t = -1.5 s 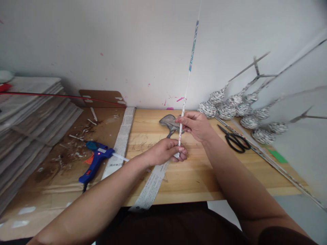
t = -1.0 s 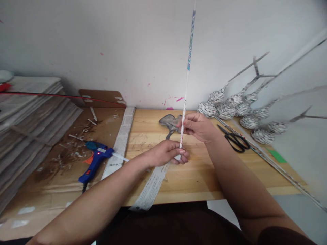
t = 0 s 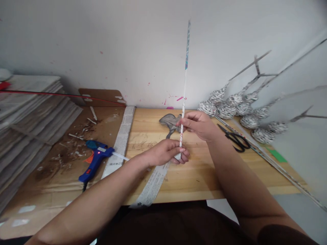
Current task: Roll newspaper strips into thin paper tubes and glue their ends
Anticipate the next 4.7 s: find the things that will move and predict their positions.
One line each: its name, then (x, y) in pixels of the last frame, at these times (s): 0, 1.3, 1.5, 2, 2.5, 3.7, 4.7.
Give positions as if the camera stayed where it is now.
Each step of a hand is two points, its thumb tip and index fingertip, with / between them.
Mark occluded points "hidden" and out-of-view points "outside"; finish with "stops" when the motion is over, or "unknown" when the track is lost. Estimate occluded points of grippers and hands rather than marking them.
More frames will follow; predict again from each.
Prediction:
rolled newspaper tube with loose strip end: (184, 105) (171, 96) (139, 96) (134, 92) (139, 93) (130, 100) (135, 103)
left hand: (188, 149)/(189, 156) (182, 138)/(185, 145) (168, 120)/(174, 124) (167, 119)/(172, 117) (158, 114)/(165, 116) (166, 122)/(163, 123) (164, 122)/(162, 118)
right hand: (180, 121)/(177, 124) (184, 110)/(179, 113) (176, 115)/(174, 119) (164, 126)/(165, 128) (164, 125)/(166, 126) (164, 124)/(168, 124) (163, 126)/(162, 121)

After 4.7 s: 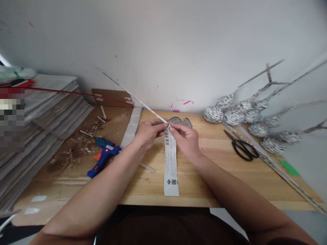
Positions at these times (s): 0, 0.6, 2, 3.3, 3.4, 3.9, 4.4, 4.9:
rolled newspaper tube with loose strip end: (144, 105) (143, 105) (142, 105) (135, 95) (136, 94) (147, 98) (155, 100) (154, 101)
left hand: (171, 125)/(169, 121) (168, 123)/(167, 120) (171, 124)/(168, 121) (171, 122)/(165, 124) (171, 122)/(165, 124) (176, 128)/(169, 130) (177, 130)/(173, 131) (178, 132)/(175, 132)
right hand: (170, 129)/(169, 123) (171, 132)/(165, 125) (170, 127)/(172, 128) (166, 132)/(168, 133) (165, 133)/(169, 135) (172, 131)/(173, 131) (175, 132)/(175, 133) (176, 132)/(176, 133)

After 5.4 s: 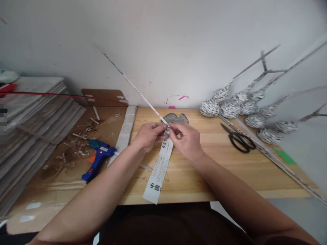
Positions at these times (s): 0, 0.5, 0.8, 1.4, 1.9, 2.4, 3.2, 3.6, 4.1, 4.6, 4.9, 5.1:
rolled newspaper tube with loose strip end: (145, 99) (142, 98) (138, 98) (125, 90) (125, 86) (130, 89) (166, 86) (175, 89) (176, 91) (175, 95) (140, 86) (137, 86)
left hand: (171, 126)/(169, 127) (167, 124)/(167, 126) (164, 123)/(166, 125) (168, 120)/(163, 125) (168, 121)/(165, 126) (170, 124)/(165, 129) (176, 141)/(172, 144) (178, 146)/(174, 152) (190, 152)/(184, 151) (188, 153)/(182, 153) (174, 139)/(169, 138) (172, 138)/(167, 137)
right hand: (171, 130)/(167, 126) (172, 131)/(164, 124) (172, 132)/(164, 124) (171, 132)/(168, 124) (168, 128)/(169, 134) (168, 130)/(169, 134) (169, 137)/(170, 134) (172, 139)/(173, 138) (180, 143)/(174, 145) (177, 142)/(177, 143) (171, 144)/(170, 141) (166, 145)/(168, 145)

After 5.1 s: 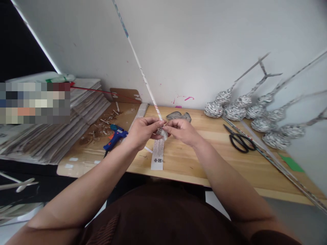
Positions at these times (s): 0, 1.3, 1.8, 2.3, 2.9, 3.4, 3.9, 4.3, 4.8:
rolled newspaper tube with loose strip end: (146, 83) (170, 90) (135, 83) (146, 92) (161, 96) (166, 98) (166, 104) (164, 100) (164, 101)
left hand: (167, 122)/(165, 124) (177, 141)/(177, 140) (164, 125)/(161, 126) (165, 130)/(164, 132) (171, 137)/(171, 139) (175, 146)/(174, 146) (174, 148)/(173, 151) stops
right hand: (163, 128)/(166, 131) (169, 130)/(169, 133) (161, 133)/(165, 135) (178, 123)/(179, 120) (168, 125)/(161, 129) (166, 131)/(163, 136) (164, 133)/(168, 136) (164, 136)/(166, 139) (163, 138)/(169, 139)

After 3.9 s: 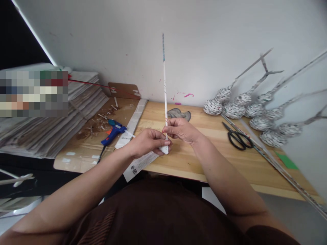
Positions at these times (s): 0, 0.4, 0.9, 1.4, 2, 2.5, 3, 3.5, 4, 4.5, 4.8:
rolled newspaper tube with loose strip end: (166, 99) (163, 95) (163, 96) (160, 100) (171, 95) (169, 104) (182, 96) (217, 108) (212, 119) (229, 115) (231, 115)
left hand: (172, 143)/(171, 147) (172, 146)/(171, 148) (171, 146)/(170, 148) (172, 148)/(171, 150) (170, 147)/(170, 149) (169, 147)/(170, 148) (164, 139)/(160, 143) (143, 105)/(145, 110) (169, 114)/(169, 115) (180, 120)/(181, 113) (178, 114)/(180, 110)
right hand: (163, 129)/(166, 132) (163, 132)/(164, 135) (162, 134)/(167, 135) (162, 133)/(167, 135) (163, 135)/(164, 137) (163, 141)/(164, 140) (161, 137)/(165, 133) (171, 111)/(177, 114) (171, 112)/(175, 116) (193, 100)/(198, 105) (190, 101)/(196, 106)

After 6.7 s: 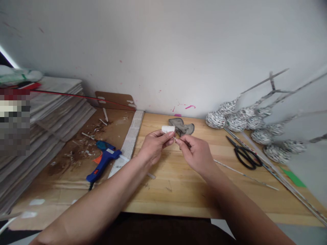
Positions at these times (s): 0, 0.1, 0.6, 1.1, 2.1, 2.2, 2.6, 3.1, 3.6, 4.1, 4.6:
left hand: (175, 133)/(172, 133) (176, 133)/(173, 133) (175, 132)/(171, 135) (173, 132)/(170, 133) (173, 132)/(170, 133) (173, 132)/(171, 133) (173, 132)/(172, 134) (172, 131)/(171, 132) (171, 131)/(170, 132) (170, 130)/(170, 131) (168, 129)/(168, 130)

